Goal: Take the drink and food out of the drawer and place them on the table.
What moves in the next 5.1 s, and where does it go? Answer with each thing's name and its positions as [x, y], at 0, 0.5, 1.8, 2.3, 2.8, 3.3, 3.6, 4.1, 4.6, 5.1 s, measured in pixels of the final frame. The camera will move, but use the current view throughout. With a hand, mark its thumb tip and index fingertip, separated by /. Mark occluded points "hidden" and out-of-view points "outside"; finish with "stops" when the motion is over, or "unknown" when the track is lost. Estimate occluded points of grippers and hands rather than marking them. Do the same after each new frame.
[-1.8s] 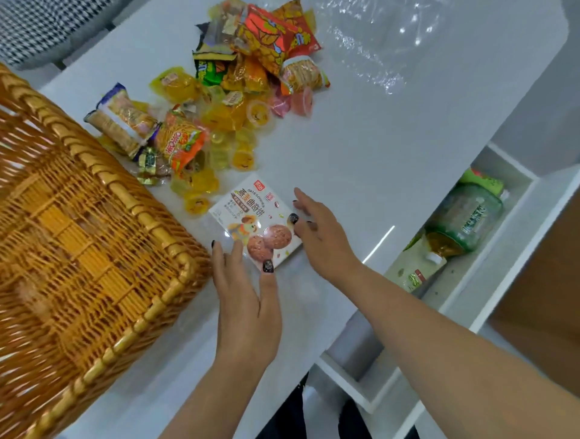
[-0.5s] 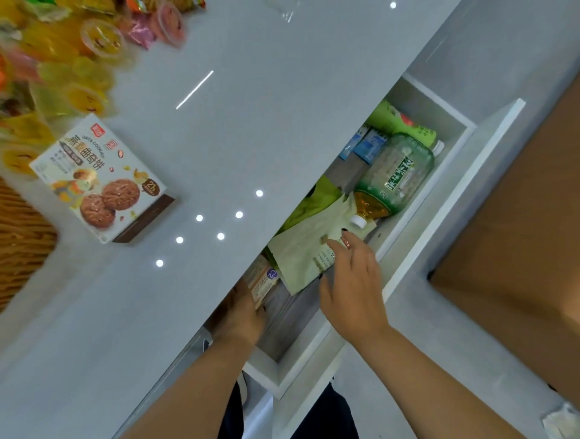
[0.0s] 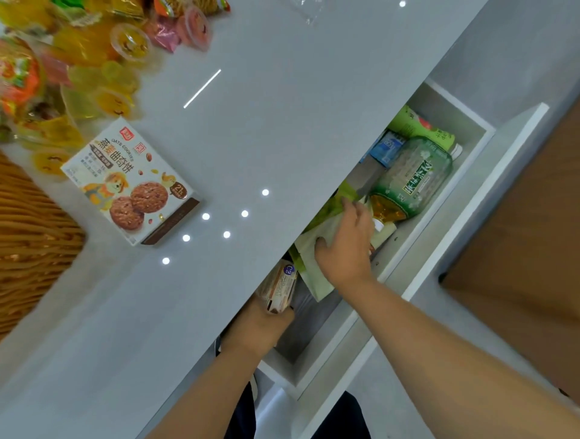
white C2 biscuit box: [280, 286] [277, 297] [125, 255] outside outside outside [211, 72] [205, 118] stops
pale green chip bag: [326, 243] [339, 239] [347, 126] [69, 153] [107, 154] [61, 176] stops
large green-label tea bottle: [411, 182] [411, 182] [411, 182] [411, 182] [411, 182] [411, 182] [411, 182] [411, 182] [411, 182] [418, 172]
left hand: [290, 308]/[265, 285] [287, 308]/[271, 290] [112, 247]/[108, 224] unknown
right hand: [319, 236]/[344, 195] [313, 229]/[331, 248] [349, 159]/[331, 138] [47, 145]/[27, 152] outside outside [236, 102]/[249, 75] [249, 126]/[265, 109] [453, 182]/[470, 157] [438, 189]/[462, 154]

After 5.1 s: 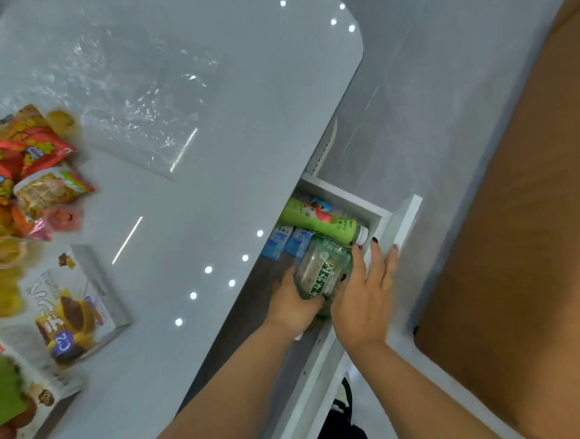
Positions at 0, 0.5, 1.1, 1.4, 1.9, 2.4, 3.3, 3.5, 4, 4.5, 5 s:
large green-label tea bottle: [322, 273] [316, 288] [228, 318] [149, 284] [79, 212] [76, 222] stops
slim lime-green drink bottle: [322, 222] [322, 222] [322, 222] [322, 222] [322, 222] [322, 222] [311, 221] [308, 224] [326, 209] [355, 259] [346, 253]
bunch of blue snack packets: [287, 242] [287, 242] [287, 242] [287, 242] [287, 242] [287, 242] [287, 242] [293, 241] [309, 233] [299, 243] [210, 271]
left hand: [329, 300]/[302, 267] [325, 297]/[304, 284] [210, 321]/[200, 296] [94, 272]/[128, 275] outside/[11, 239] outside/[32, 268] [298, 273]/[274, 247] [310, 254]/[268, 234] [317, 245]/[290, 228] [309, 270]/[298, 261] [245, 288]/[221, 288]
right hand: [341, 292]/[356, 252] [350, 279]/[356, 251] [298, 277]/[292, 218] [179, 302]/[128, 237] [67, 259]/[55, 197] [76, 265]/[102, 200] [329, 245]/[331, 208] [324, 243]/[326, 211] [328, 228]/[342, 219] [340, 281]/[356, 269] [319, 274]/[339, 260]

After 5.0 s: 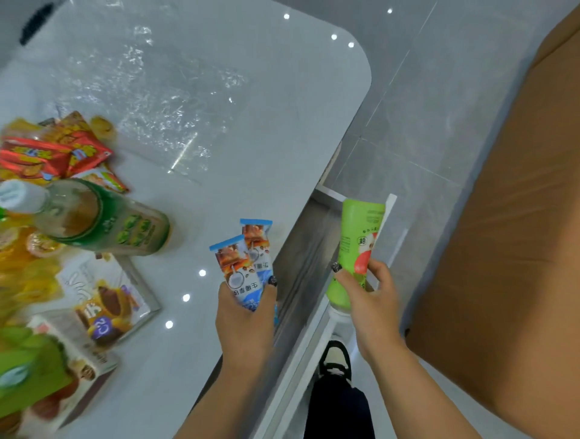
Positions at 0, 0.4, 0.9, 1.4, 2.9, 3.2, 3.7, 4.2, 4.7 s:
slim lime-green drink bottle: [356, 254] [325, 232] [306, 231] [131, 299] [42, 305] [46, 309] stops
bunch of blue snack packets: [246, 263] [195, 277] [158, 298] outside [39, 246] stops
left hand: [272, 280]/[254, 278] [224, 291]/[202, 287] [182, 311]/[164, 304] [20, 332]/outside outside outside outside unknown
right hand: [334, 271]/[350, 260] [305, 234]/[304, 229] [295, 224]/[284, 220] [100, 360]/[112, 316] [37, 344]/[58, 291] outside outside unknown

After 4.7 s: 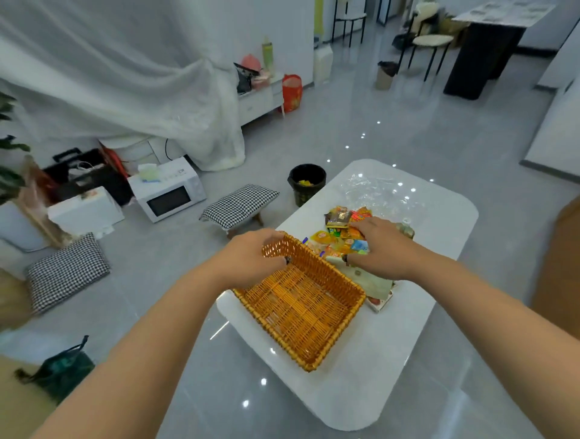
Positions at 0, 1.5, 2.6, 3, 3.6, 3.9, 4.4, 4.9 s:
left hand: [286, 257]/[285, 229] [189, 142]/[201, 136] [321, 124]/[337, 125] [337, 148]/[355, 152] [335, 199]/[346, 203] [331, 218]/[342, 222] [324, 211]/[335, 209] [316, 200]/[327, 192]
right hand: [341, 255]/[351, 219] [210, 150]/[231, 146] [319, 138]/[341, 142] [329, 161]/[346, 174] [326, 221]/[338, 225] [324, 234]/[333, 242] [317, 229]/[327, 234] [301, 214]/[308, 214]

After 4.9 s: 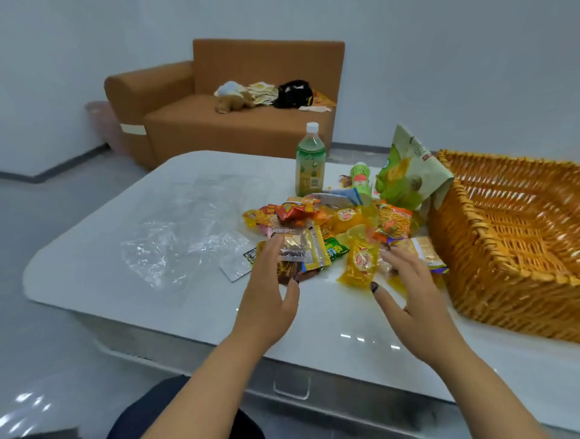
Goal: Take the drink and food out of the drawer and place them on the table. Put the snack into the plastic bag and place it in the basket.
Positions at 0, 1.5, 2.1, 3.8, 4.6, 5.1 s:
clear plastic bag with white lettering: [208, 222] [248, 208] [327, 255] [373, 337] [368, 337] [375, 358]
left hand: [294, 278]/[283, 230] [257, 227]/[258, 215] [313, 302]/[328, 290] [320, 363]/[318, 283] [309, 351]/[310, 282] [302, 363]/[301, 301]
right hand: [374, 286]/[377, 252] [311, 294]/[302, 255] [361, 311]/[344, 285] [298, 348]/[311, 328] [293, 331]/[285, 312] unknown

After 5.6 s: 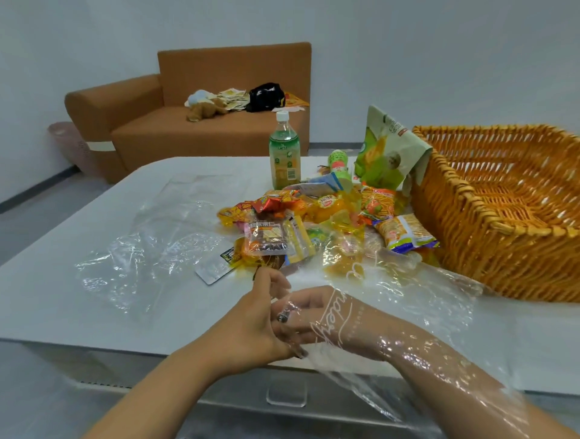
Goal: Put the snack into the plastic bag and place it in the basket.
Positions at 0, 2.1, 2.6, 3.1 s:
clear plastic bag with white lettering: [394, 330] [350, 297] [341, 301] [301, 248]
yellow jelly pouch: [344, 249] hidden [270, 313] [246, 270]
left hand: [300, 347]/[291, 290] [291, 335]/[269, 273] [288, 291]/[275, 273] [241, 233]/[236, 236]

